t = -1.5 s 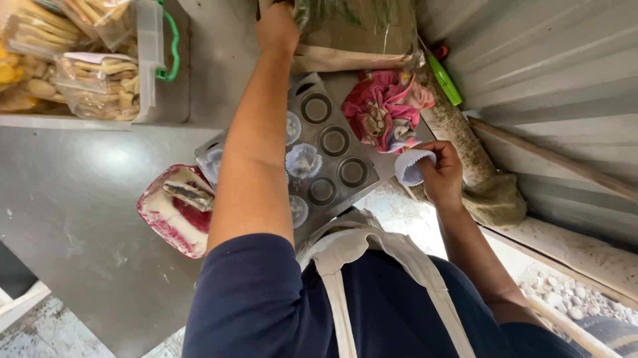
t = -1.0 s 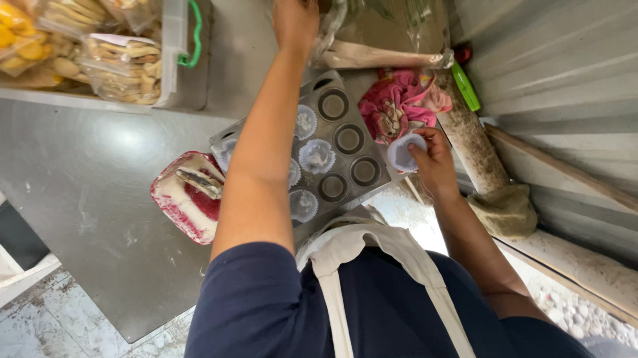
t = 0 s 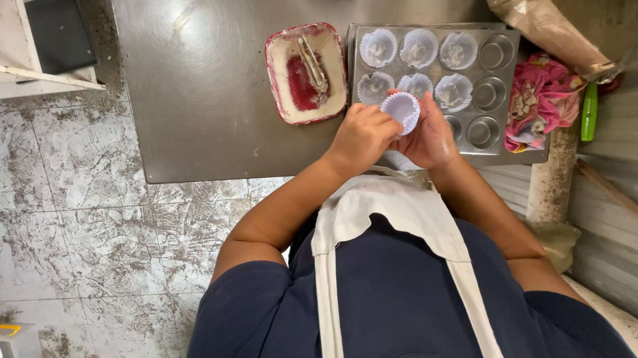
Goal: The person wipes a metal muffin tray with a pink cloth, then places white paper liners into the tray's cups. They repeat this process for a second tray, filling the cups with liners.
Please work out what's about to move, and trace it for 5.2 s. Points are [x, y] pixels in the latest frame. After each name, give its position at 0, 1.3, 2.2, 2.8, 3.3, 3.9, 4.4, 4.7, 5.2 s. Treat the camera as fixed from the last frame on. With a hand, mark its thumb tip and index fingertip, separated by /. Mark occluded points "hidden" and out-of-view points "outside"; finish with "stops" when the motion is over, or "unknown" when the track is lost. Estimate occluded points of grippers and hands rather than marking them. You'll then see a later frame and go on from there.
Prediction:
stack of white paper liners: [401, 112] [448, 125] [559, 141] [552, 151] [538, 140] [455, 113] [435, 108] [450, 113] [456, 118]
white paper liner: hidden [327, 103] [446, 108] [434, 135] [438, 132] hidden hidden hidden hidden
white paper liner: hidden hidden hidden hidden hidden hidden [374, 83] [331, 97] [381, 105]
left hand: [391, 139]/[399, 131] [329, 107]/[326, 107] [433, 126]/[437, 122] [420, 151]/[423, 146] [432, 170]/[432, 139] [441, 134]/[456, 122] [372, 111]/[366, 99] [333, 103]/[333, 100] [331, 112]/[333, 111]
right hand: [430, 94]/[391, 95] [478, 110]/[442, 109] [602, 141]/[554, 130] [598, 151]/[550, 136] [584, 137]/[536, 121] [480, 101]/[452, 91] [461, 92]/[431, 90] [480, 98]/[448, 96] [485, 102]/[454, 100]

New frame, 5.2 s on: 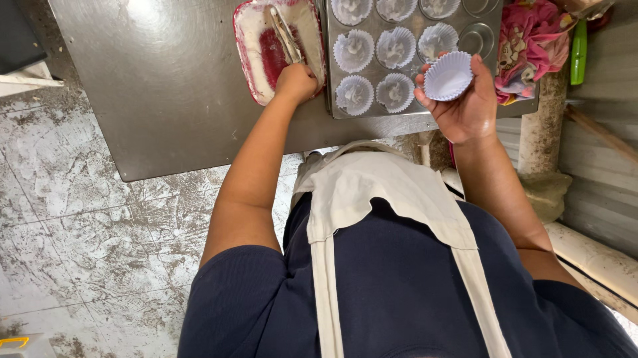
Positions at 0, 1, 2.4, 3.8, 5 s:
stack of white paper liners: [448, 77] [565, 107] [421, 67] [513, 80] [489, 61]
white paper liner: [365, 69] [478, 76] stops
white paper liner: hidden hidden [411, 68] [381, 29] [483, 31]
left hand: [313, 82]/[315, 80] [453, 95]/[461, 91] [402, 97]/[396, 83] [373, 36]/[374, 30] [474, 92]/[498, 69]
right hand: [480, 55]/[445, 56] [614, 106]/[567, 88] [447, 44]/[413, 49] [554, 67]/[515, 58] [516, 44]/[487, 47]

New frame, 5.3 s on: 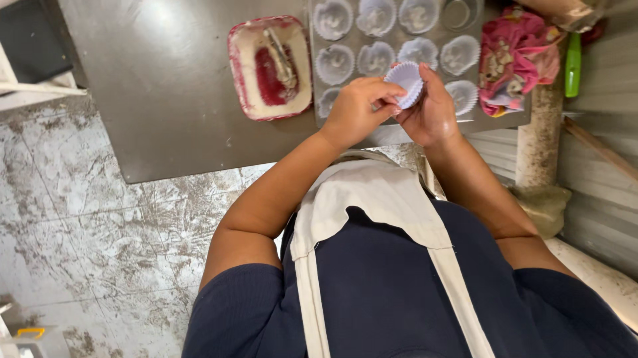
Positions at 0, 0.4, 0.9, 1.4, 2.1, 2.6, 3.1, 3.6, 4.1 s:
stack of white paper liners: [405, 85] [399, 93] [404, 97] [410, 94] [466, 101] [509, 99] [502, 87] [478, 81] [478, 75]
metal muffin tray: [397, 59] [397, 59] [397, 59] [397, 59] [397, 59] [397, 59] [397, 59] [375, 65] [368, 62]
white paper liner: hidden [291, 72] [299, 87] [337, 64] [417, 15] [440, 5] [445, 6] [123, 45] [123, 45]
left hand: [396, 110]/[402, 93] [288, 82]/[285, 67] [298, 97]/[296, 88] [292, 98]/[292, 100] [410, 17]/[413, 10] [437, 26]/[432, 20] [456, 41]/[447, 10] [288, 83]/[293, 74] [286, 72]/[284, 64]
right hand: [427, 65]/[398, 66] [424, 73]/[394, 73] [433, 78]/[403, 79] [439, 76]/[408, 77] [501, 90]/[468, 82] [547, 91]/[513, 80] [541, 78]/[504, 68] [493, 55]/[475, 56] [492, 51]/[476, 52]

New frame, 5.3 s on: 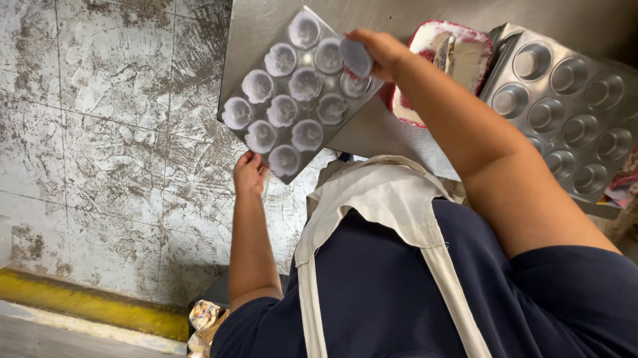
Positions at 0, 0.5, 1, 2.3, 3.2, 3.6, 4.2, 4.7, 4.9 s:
stack of white paper liners: [356, 58] [428, 74] [506, 128] [554, 154] [584, 157] [587, 167] [562, 145] [539, 145] [543, 143]
metal muffin tray: [294, 96] [330, 45] [348, 48] stops
white paper liner: hidden hidden hidden hidden [533, 39] [522, 47] [574, 65] stops
left hand: [257, 155]/[256, 151] [302, 109]/[302, 109] [490, 150]/[509, 141] [426, 115]/[422, 114] [510, 54]/[514, 53] [498, 69]/[499, 66] [552, 163]/[563, 161] [525, 166]/[535, 154] [530, 163]/[537, 158]
right hand: [350, 29]/[343, 42] [456, 47]/[417, 52] [527, 112]/[500, 115] [588, 143]/[552, 139] [618, 150]/[584, 140] [621, 160]/[587, 149] [588, 134]/[555, 131] [556, 132]/[531, 131] [555, 126]/[531, 127]

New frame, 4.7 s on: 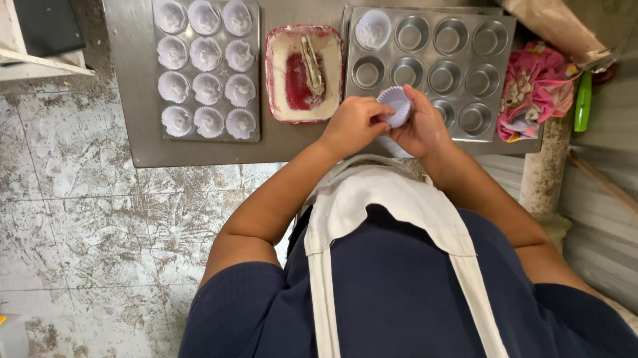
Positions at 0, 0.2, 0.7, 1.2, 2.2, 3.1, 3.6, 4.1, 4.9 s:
stack of white paper liners: [395, 106] [394, 104] [422, 107] [426, 114] [437, 114] [413, 102] [421, 109] [425, 116] [427, 114]
white paper liner: hidden hidden [313, 85] [330, 79] [362, 66] [367, 67] stops
white paper liner: hidden hidden hidden hidden hidden hidden [332, 62] [318, 99] [325, 99]
left hand: [385, 131]/[390, 116] [383, 127]/[384, 120] [318, 95]/[315, 90] [330, 108]/[325, 109] [357, 88]/[359, 86] [405, 121]/[422, 99] [335, 80]/[332, 72] [318, 115]/[317, 110] [321, 115]/[319, 117]
right hand: [410, 88]/[387, 95] [405, 84]/[385, 91] [444, 89]/[416, 95] [448, 96]/[421, 99] [462, 97]/[433, 97] [433, 85]/[408, 89] [444, 90]/[417, 94] [448, 100]/[421, 100] [450, 97]/[422, 99]

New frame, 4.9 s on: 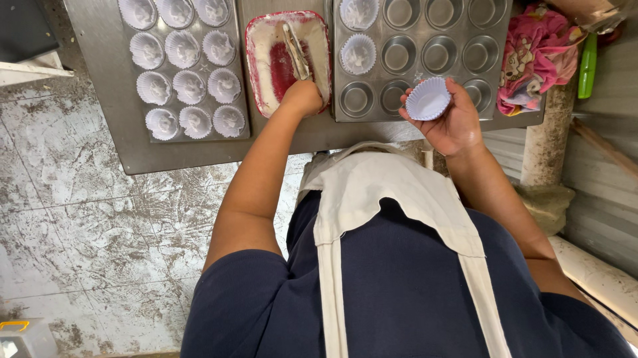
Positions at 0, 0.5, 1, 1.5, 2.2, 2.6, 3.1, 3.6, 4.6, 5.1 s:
stack of white paper liners: [428, 98] [461, 90] [571, 94] [532, 109] [556, 80] [547, 83] [549, 76] [502, 76] [461, 88] [475, 85]
pink patterned cloth: [538, 57] [538, 57] [538, 57] [538, 57] [542, 45] [556, 46] [561, 49] stops
white paper liner: [318, 89] [323, 90] [357, 93] [364, 92] [376, 92] stops
left hand: [317, 103]/[315, 105] [315, 85]/[321, 86] [353, 114]/[354, 106] [399, 95]/[403, 80] [527, 53]/[522, 37] [524, 47]/[534, 19] [522, 95]/[566, 61] [481, 102]/[498, 100] [334, 102]/[332, 100] [334, 106]/[331, 106]
right hand: [452, 79]/[422, 83] [490, 71]/[460, 70] [611, 89]/[580, 79] [558, 94]/[538, 89] [584, 70]/[563, 56] [579, 70]/[549, 57] [581, 58]/[563, 46] [532, 50]/[497, 42] [488, 58]/[451, 61] [504, 55]/[463, 57]

